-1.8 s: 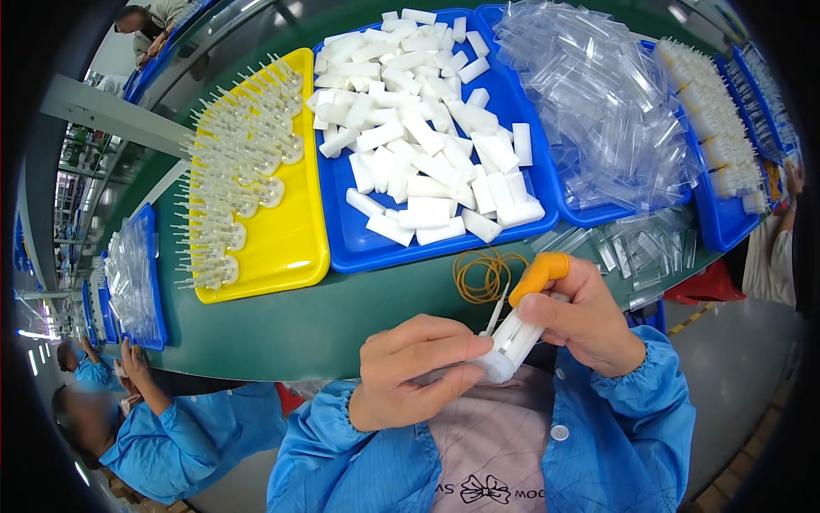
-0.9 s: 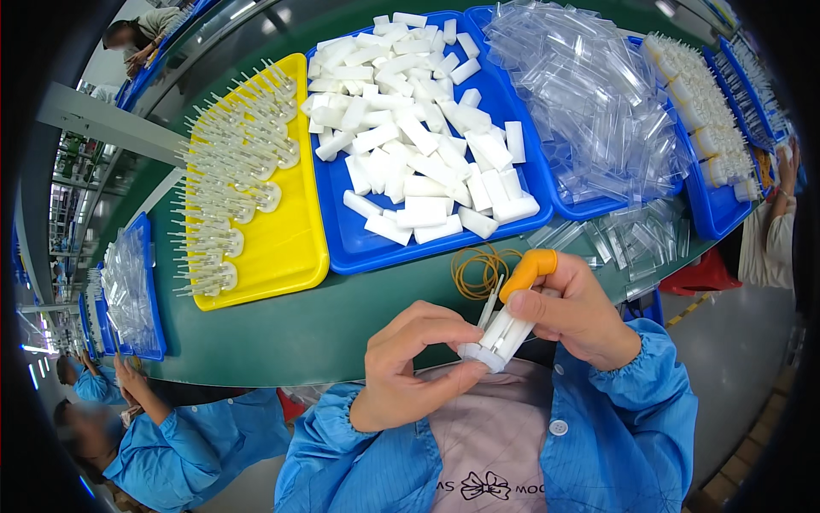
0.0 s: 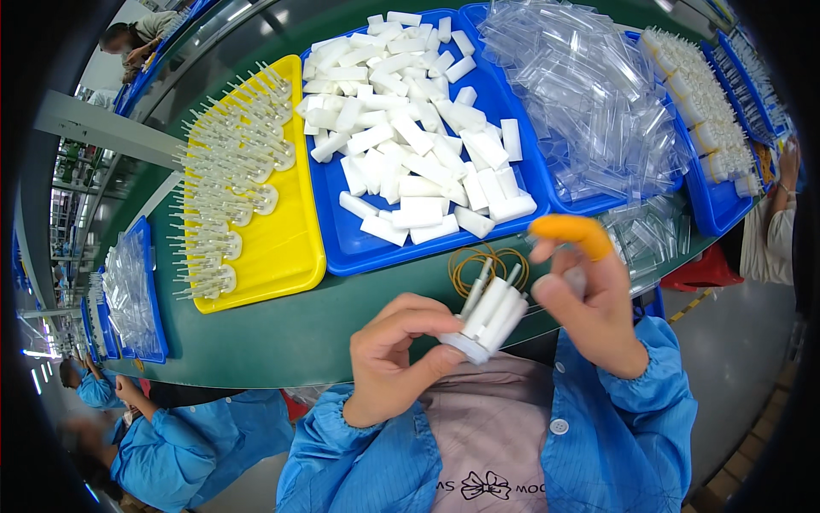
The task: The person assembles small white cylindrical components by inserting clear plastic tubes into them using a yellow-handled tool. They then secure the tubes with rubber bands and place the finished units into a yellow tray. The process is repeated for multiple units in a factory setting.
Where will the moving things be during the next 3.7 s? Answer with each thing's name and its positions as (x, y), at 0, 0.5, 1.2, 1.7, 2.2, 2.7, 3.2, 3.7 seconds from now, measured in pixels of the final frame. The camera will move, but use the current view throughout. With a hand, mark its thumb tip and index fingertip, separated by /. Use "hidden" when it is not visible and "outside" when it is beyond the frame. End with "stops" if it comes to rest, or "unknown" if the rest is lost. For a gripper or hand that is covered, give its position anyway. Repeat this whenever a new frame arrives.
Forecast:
white pronged holder assembly: (487, 321) (451, 303) (514, 356) (519, 356) (517, 365) (520, 363) (458, 306) (474, 328)
white foam block: (502, 318) (462, 296) hidden hidden hidden hidden hidden hidden
white foam block: (574, 281) (571, 282) (566, 284) (552, 317) (532, 373) (530, 372) (471, 309) hidden
white foam block: (474, 222) (474, 222) (474, 222) (474, 222) (474, 222) (474, 222) (467, 219) (522, 266)
left hand: (458, 356)/(456, 323) (433, 341)/(429, 317) (468, 398)/(506, 381) (477, 403)/(511, 384) (490, 396)/(509, 387) (490, 378)/(491, 353) (435, 340)/(439, 325) (449, 367)/(466, 364)
right hand: (539, 288)/(536, 238) (496, 474)/(469, 445) (581, 265)/(566, 247) (563, 295)/(554, 283) (531, 362)/(540, 337) (528, 360)/(543, 338) (493, 240)/(483, 225) (543, 236)/(527, 220)

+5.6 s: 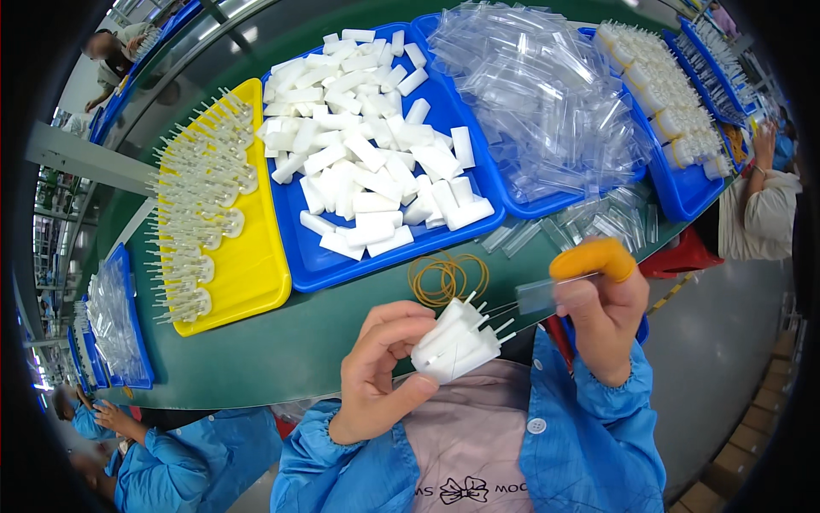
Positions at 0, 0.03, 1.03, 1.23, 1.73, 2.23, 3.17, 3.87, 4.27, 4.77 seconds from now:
white pronged holder assembly: (455, 346) (455, 346) (472, 343) (456, 322) (465, 325) (485, 338) (439, 310) (499, 329) (512, 336) (511, 331)
clear plastic sleeve: (553, 294) (547, 297) (508, 334) (501, 319) (511, 316) (501, 353) (453, 328) hidden hidden hidden
clear plastic sleeve: hidden hidden hidden hidden hidden hidden hidden (569, 294) (573, 300) (563, 318)
left hand: (436, 383)/(426, 319) (440, 383)/(430, 321) (464, 388)/(463, 345) (451, 360)/(428, 306) (445, 362)/(426, 307) (464, 378)/(450, 325) (418, 347)/(399, 294) (492, 379)/(475, 310) (502, 385)/(495, 320) (499, 373)/(495, 320)
right hand: (559, 285)/(558, 262) (553, 285)/(550, 275) (509, 321)/(510, 310) (511, 316)/(503, 280) (536, 318)/(541, 286) (523, 363)/(532, 331) (606, 299)/(606, 277) (589, 294)/(603, 246) (583, 304)/(596, 257) (576, 318)/(590, 272)

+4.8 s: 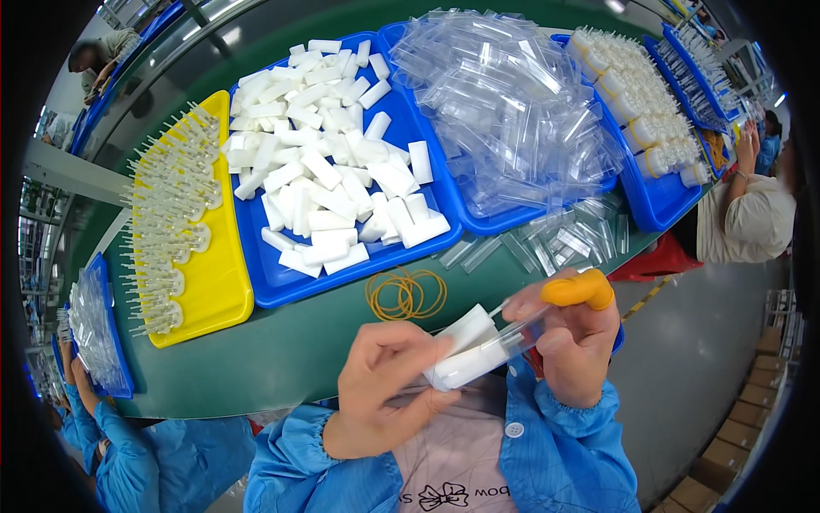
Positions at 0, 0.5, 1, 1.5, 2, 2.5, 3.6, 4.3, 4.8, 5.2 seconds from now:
white pronged holder assembly: (464, 350) (442, 337) (459, 366) (408, 327) (441, 349) (460, 359) (438, 345) (422, 330) (418, 333) (437, 345)
clear plastic sleeve: (516, 339) (485, 342) (473, 381) (427, 342) (460, 363) hidden hidden hidden hidden hidden
clear plastic sleeve: hidden hidden hidden hidden (536, 310) (518, 331) (476, 352) (442, 343) (435, 346) (455, 358)
left hand: (454, 391)/(446, 340) (424, 378)/(409, 326) (438, 408)/(419, 358) (387, 361)/(367, 321) (424, 387)/(400, 326) (446, 404)/(437, 351) (421, 378)/(407, 332) (406, 367)/(387, 321) (401, 368)/(383, 326) (421, 385)/(398, 346)
right hand: (530, 339)/(546, 293) (506, 345)/(519, 313) (485, 392)/(496, 357) (524, 266)/(537, 248) (546, 315)/(546, 286) (515, 356)/(537, 291) (499, 361)/(510, 332) (481, 332)/(486, 300) (511, 292)/(510, 273) (524, 305)/(538, 239)

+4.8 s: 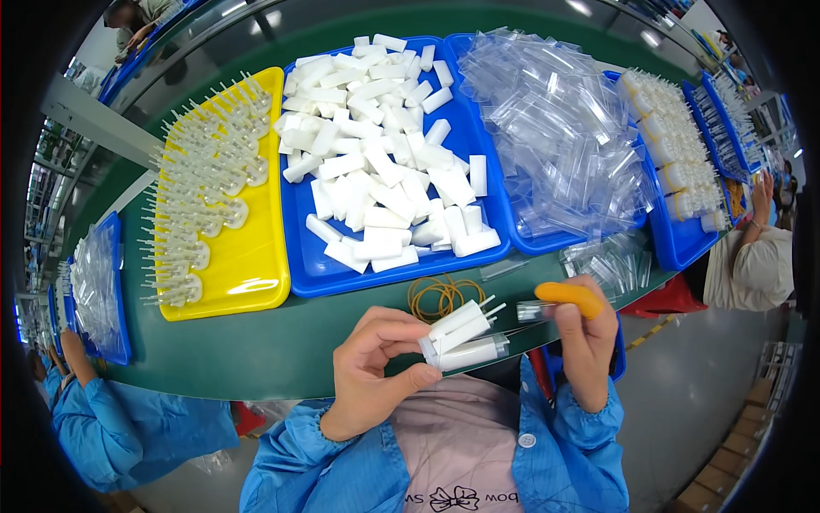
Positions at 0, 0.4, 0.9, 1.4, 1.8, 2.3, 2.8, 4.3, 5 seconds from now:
white pronged holder assembly: (459, 340) (475, 353) (482, 358) (487, 357) (492, 360) (492, 353) (481, 358) (434, 345) (476, 356)
clear plastic sleeve: (474, 354) (490, 368) hidden hidden hidden hidden hidden hidden hidden
clear plastic sleeve: (541, 310) (552, 318) (542, 333) (538, 341) (542, 359) (537, 351) (509, 369) (449, 362) hidden
clear plastic sleeve: hidden hidden hidden hidden hidden hidden hidden (538, 307) (548, 331)
left hand: (437, 372)/(426, 329) (453, 391)/(438, 351) (461, 396)/(451, 356) (463, 394)/(471, 348) (466, 400)/(486, 363) (472, 392)/(472, 345) (458, 392)/(449, 341) (406, 377)/(396, 332) (454, 396)/(442, 365)
right hand: (548, 311)/(549, 293) (562, 324)/(581, 265) (553, 336)/(562, 299) (559, 327)/(563, 323) (558, 349)/(565, 337) (551, 345)/(553, 324) (540, 371)/(552, 350) (559, 302)/(550, 272) (571, 286)/(562, 296)

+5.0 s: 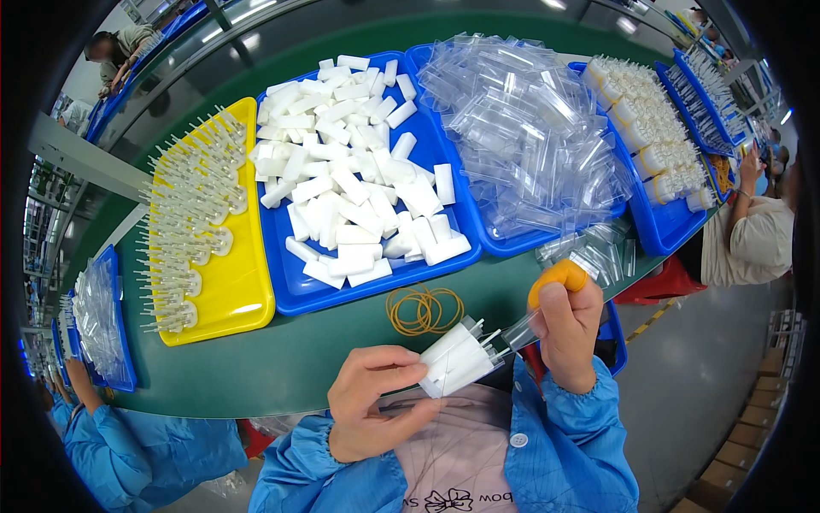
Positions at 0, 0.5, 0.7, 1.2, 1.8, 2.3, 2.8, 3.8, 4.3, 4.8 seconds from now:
white pronged holder assembly: (455, 360) (459, 359) (462, 357) (466, 362) (471, 374) (445, 386) (316, 345) (427, 380) (367, 362) (389, 392)
clear plastic sleeve: (524, 331) (506, 333) (500, 334) (490, 344) (473, 339) hidden hidden hidden hidden hidden
orange rubber band: hidden hidden hidden hidden hidden hidden (439, 310) (436, 358) (410, 370) (435, 388)
left hand: (437, 400)/(419, 371) (448, 394)/(436, 357) (454, 392)/(446, 341) (457, 397)/(445, 333) (454, 362)/(472, 321) (413, 373)/(470, 347) (302, 351)/(347, 289) (457, 401)/(443, 353) (408, 397)/(404, 351) (427, 396)/(406, 335)
right hand: (543, 283)/(536, 294) (518, 285)/(514, 298) (508, 291)/(513, 302) (497, 305)/(502, 312) (478, 410)/(478, 315) (430, 424)/(424, 349) (472, 330)/(477, 301) (450, 369)/(447, 338) (451, 408)/(442, 386) (507, 389)/(458, 343)

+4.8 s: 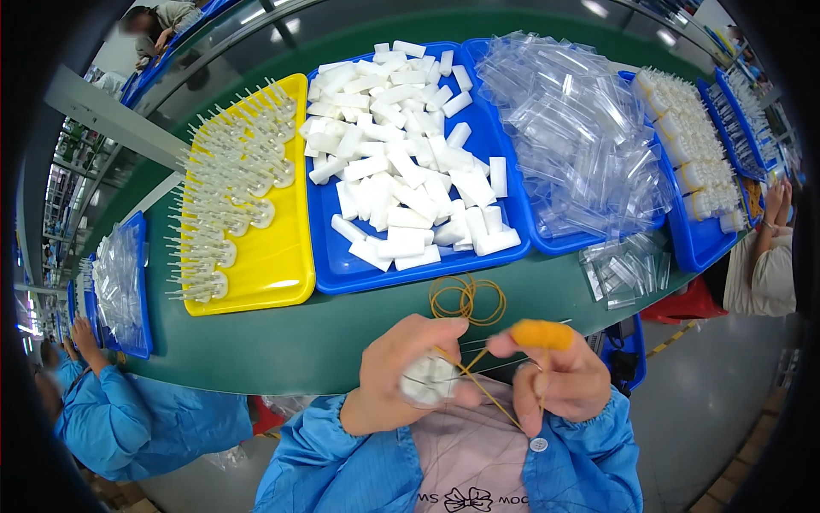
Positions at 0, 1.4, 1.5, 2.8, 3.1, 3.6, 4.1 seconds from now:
white pronged holder assembly: (428, 380) (448, 344) (451, 345) (473, 355) (474, 354) (474, 350) (474, 347)
orange rubber band: (477, 378) (448, 359) (451, 360) (468, 360) (469, 359) (470, 353) (472, 349)
metal tweezers: (487, 341) (582, 304) (589, 301) (564, 299) (571, 318) (565, 294) (565, 323)
left hand: (465, 387)/(453, 322) (458, 370)/(474, 300) (459, 371)/(475, 300) (496, 381)/(489, 308) (494, 379)/(489, 309) (495, 372)/(488, 304) (494, 369)/(491, 305)
right hand: (546, 385)/(504, 335) (569, 307)/(564, 300) (577, 302)/(568, 295) (533, 319)/(519, 311) (524, 333)/(519, 319) (542, 308)/(526, 300) (517, 335)/(518, 320)

